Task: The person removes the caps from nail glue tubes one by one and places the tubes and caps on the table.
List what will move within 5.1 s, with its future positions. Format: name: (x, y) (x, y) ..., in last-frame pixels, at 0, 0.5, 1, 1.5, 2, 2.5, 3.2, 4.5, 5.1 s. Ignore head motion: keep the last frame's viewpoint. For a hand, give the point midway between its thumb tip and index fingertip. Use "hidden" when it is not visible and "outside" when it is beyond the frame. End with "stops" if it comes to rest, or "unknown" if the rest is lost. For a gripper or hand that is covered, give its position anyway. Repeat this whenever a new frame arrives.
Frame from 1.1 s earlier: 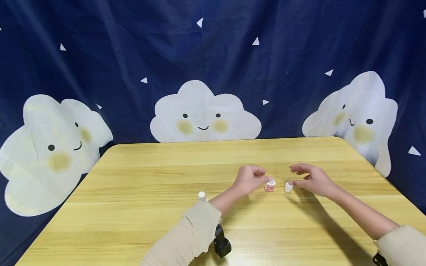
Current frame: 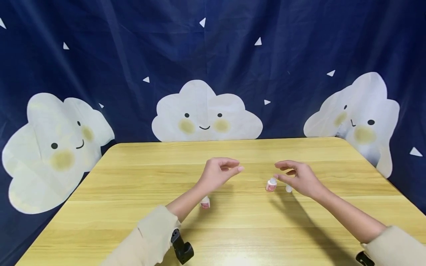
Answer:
left hand: (241, 166) (224, 172) (208, 183) (200, 197) (202, 204) (203, 205) stops
right hand: (275, 172) (261, 174) (247, 178) (227, 183) (210, 189) (206, 194) (200, 197) stops

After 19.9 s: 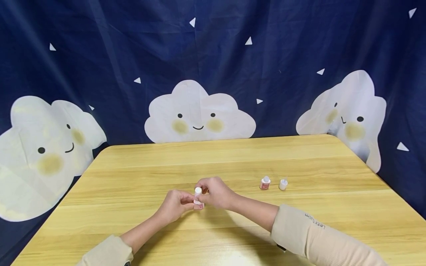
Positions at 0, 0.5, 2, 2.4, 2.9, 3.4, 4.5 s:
white nail glue brush cap: (198, 191) (199, 191) (205, 191) (209, 193) (212, 193) (215, 194) (216, 199)
right hand: (194, 198) (196, 198) (202, 196) (206, 198) (208, 197) (211, 198) (215, 204)

